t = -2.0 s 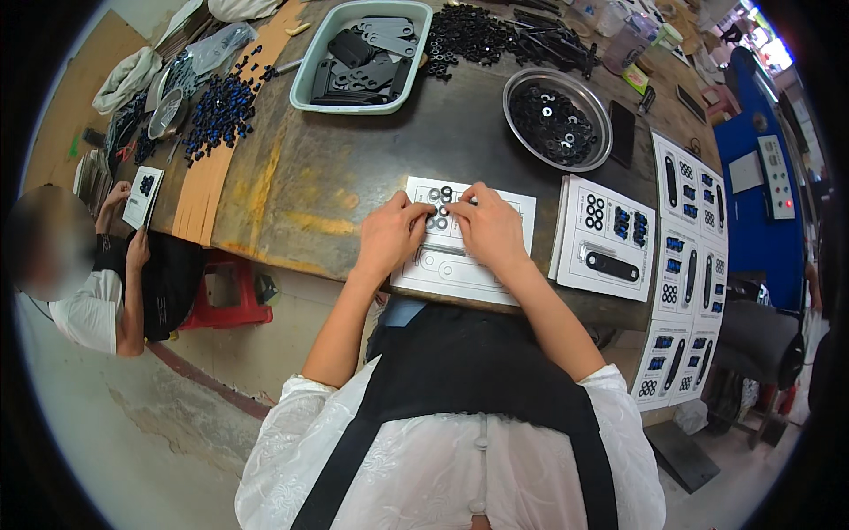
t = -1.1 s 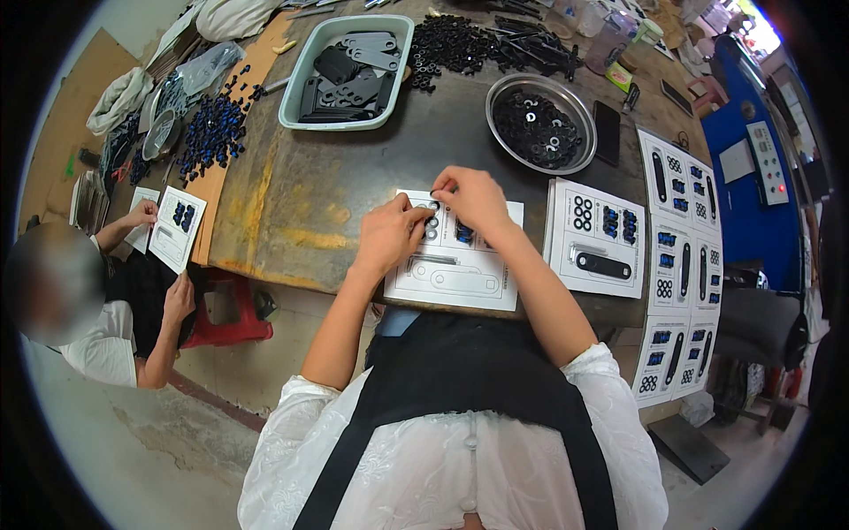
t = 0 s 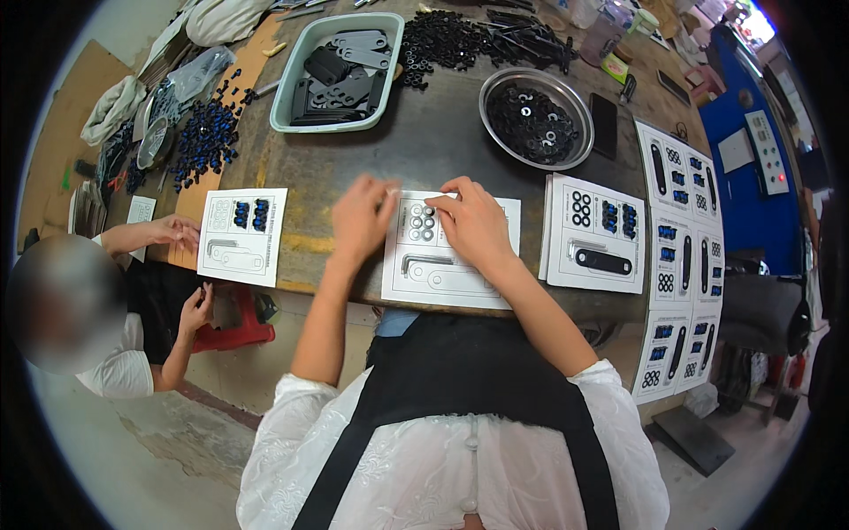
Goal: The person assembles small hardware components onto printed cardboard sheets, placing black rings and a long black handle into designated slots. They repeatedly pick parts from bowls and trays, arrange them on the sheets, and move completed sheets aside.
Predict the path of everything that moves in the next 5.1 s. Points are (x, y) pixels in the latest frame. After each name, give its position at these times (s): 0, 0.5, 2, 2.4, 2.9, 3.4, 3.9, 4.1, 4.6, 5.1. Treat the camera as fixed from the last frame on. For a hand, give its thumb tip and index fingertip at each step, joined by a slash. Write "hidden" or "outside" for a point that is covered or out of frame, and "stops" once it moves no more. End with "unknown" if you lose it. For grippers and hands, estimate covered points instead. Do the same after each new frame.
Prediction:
large perforated metal sheet: hidden hidden hidden hidden hidden hidden (725, 272) (702, 279) (718, 278) (715, 301)
flat black handle plate: hidden hidden (447, 281) (441, 288) (429, 288) hidden hidden hidden hidden hidden
flat black handle plate: hidden hidden (519, 271) (499, 275) (475, 279) (454, 283) stops
left hand: (391, 188)/(394, 178) (361, 100)/(347, 89) (431, 276)/(417, 290) (400, 276)/(394, 279) (410, 279)/(405, 280) (422, 293)/(420, 288) (432, 290)/(432, 276) (443, 291)/(447, 267) (451, 285)/(456, 265) (424, 257)/(420, 234)
right hand: (442, 212)/(434, 205) (455, 215)/(447, 210) (529, 266)/(533, 244) (452, 291)/(447, 279) (450, 295)/(442, 288) (472, 294)/(471, 272) (724, 338)/(748, 342) (729, 408)/(733, 426) (736, 431)/(735, 430) (718, 461)/(723, 456)

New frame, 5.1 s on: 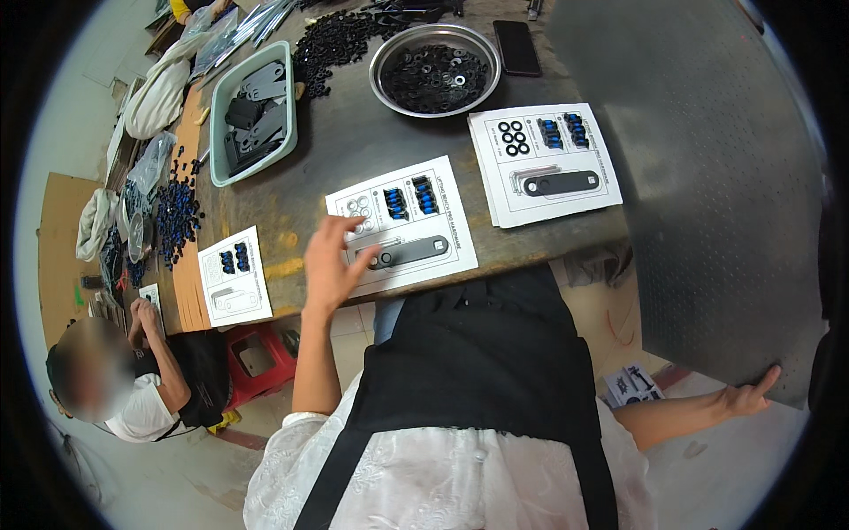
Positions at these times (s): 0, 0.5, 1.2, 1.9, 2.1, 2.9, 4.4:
large perforated metal sheet: (716, 185) (721, 190) (712, 199) (695, 171) (652, 182) (682, 168) (682, 168)
white card with hardware parts: (548, 162) (548, 162) (548, 162) (548, 162) (548, 162) (546, 159) (652, 176)
left hand: (372, 247)/(360, 226) (363, 270)/(365, 265) (349, 241)/(351, 239) (378, 225)/(379, 225) (357, 237)/(357, 237) (464, 175)/(461, 159) (619, 135)/(628, 133)
right hand: (774, 370)/(779, 363) (770, 377)/(776, 366) (746, 348)/(754, 344) (750, 301)/(751, 299) (718, 292)/(709, 293) (637, 171)/(635, 156) (677, 225)/(683, 216)

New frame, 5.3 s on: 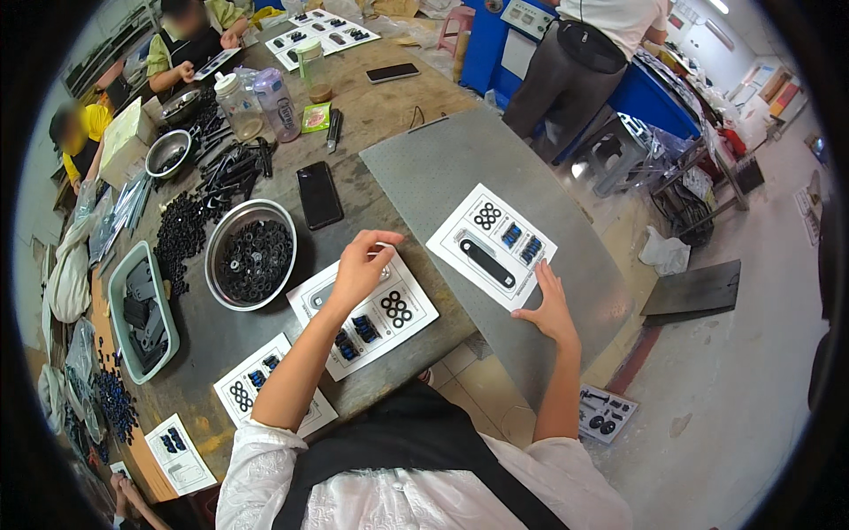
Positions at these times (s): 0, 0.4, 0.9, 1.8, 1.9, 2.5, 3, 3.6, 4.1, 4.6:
white card with hardware parts: (492, 246) (489, 219) (491, 169) (487, 150) stops
white card with hardware parts: (363, 309) (363, 309) (363, 309) (363, 309) (363, 309) (363, 309) (363, 309) (361, 310) (407, 261) (414, 209)
left hand: (390, 251)/(399, 241) (357, 300)/(363, 292) (296, 350)/(300, 343) (294, 342)/(298, 336) (294, 341)/(298, 335) (294, 344)/(298, 338) (300, 350)/(296, 334) (317, 354)/(301, 326) (346, 275)/(339, 256) (373, 174)/(368, 177)
right hand: (512, 314)/(540, 265) (498, 280)/(532, 241) (487, 217)/(524, 189) (486, 194)/(520, 167) (485, 194)/(519, 167) (483, 194)/(517, 167) (474, 195)/(489, 181) (414, 288)/(410, 275) (465, 260)/(465, 247) (452, 246)/(458, 229)

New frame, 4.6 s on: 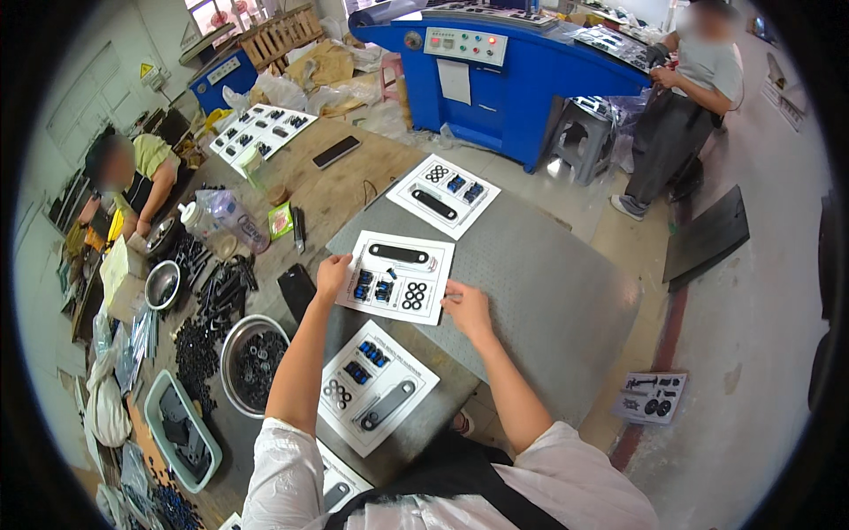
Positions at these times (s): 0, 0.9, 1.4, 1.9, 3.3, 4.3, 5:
white card with hardware parts: (395, 277) (401, 266) (396, 252) stops
black screw with blue tip: (391, 273) (391, 273) (391, 273) (391, 273) (390, 247) (364, 247) hidden
left hand: (350, 254)/(348, 258) (344, 275)/(341, 279) (345, 251)/(343, 253) (367, 256)/(345, 250) (341, 351)/(332, 330) (316, 426)/(314, 414) (318, 432)/(317, 420)
right hand: (442, 300)/(443, 281) (467, 303)/(444, 283) (453, 298)/(434, 275) (455, 298)/(434, 274) (410, 248)/(406, 245) (385, 237)/(385, 234) (387, 250)/(384, 240)

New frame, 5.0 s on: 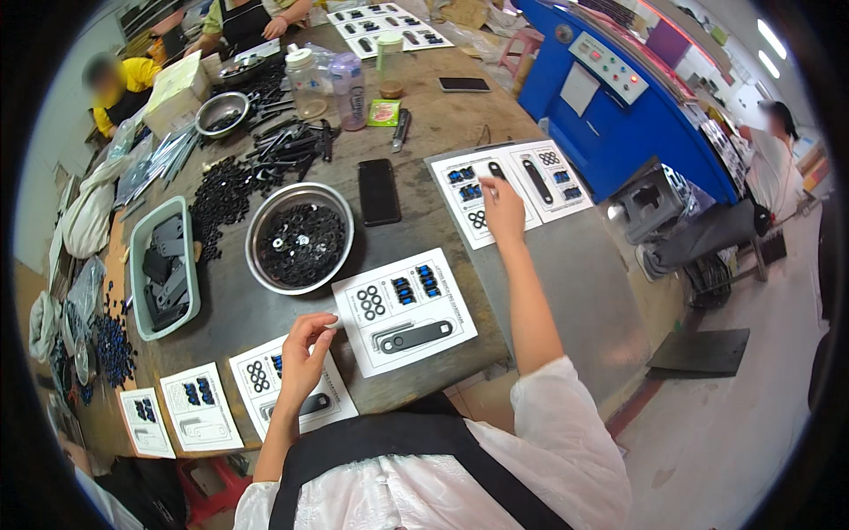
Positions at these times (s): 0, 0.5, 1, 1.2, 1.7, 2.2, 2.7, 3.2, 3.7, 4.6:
white card with hardware parts: (405, 311) (398, 308) (422, 318) (422, 321) (421, 321) (421, 322) (472, 322) (534, 314) (544, 313) (544, 313)
left hand: (330, 333)/(335, 320) (331, 332)/(328, 316) (361, 335)/(356, 316) (359, 334)/(353, 315) (355, 340)/(353, 318) (352, 342)/(351, 319) (407, 324)/(409, 299) (494, 295)/(495, 272) (510, 289)/(537, 277) (508, 294)/(533, 285)
right hand: (482, 195)/(483, 185) (459, 303)/(460, 288) (494, 326)/(488, 312) (501, 328)/(497, 313) (491, 327)/(486, 313) (492, 331)/(485, 317) (535, 343)/(531, 330) (575, 361)/(574, 345) (554, 313)/(554, 288) (547, 315)/(544, 292)

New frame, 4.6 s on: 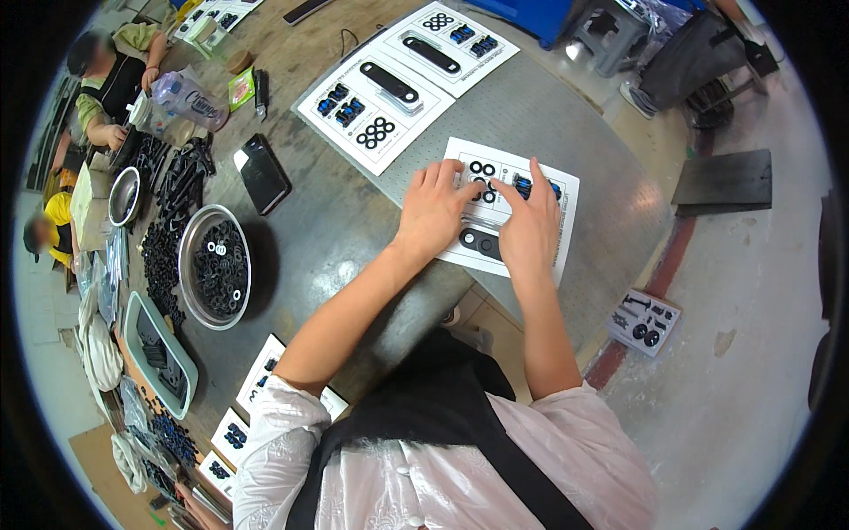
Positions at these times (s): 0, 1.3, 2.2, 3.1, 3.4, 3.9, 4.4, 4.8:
white card with hardware parts: (505, 209) (505, 209) (510, 193) (536, 129) stops
left hand: (452, 205)/(478, 182) (444, 210)/(469, 196) (437, 214)/(427, 185) (499, 168)/(485, 125) stops
right hand: (512, 210)/(497, 183) (503, 227)/(487, 199) (548, 278)/(565, 244) (544, 205)/(570, 185) (548, 198)/(572, 177) (514, 35)/(512, 32) (483, 34)/(483, 37) (477, 35)/(486, 34)

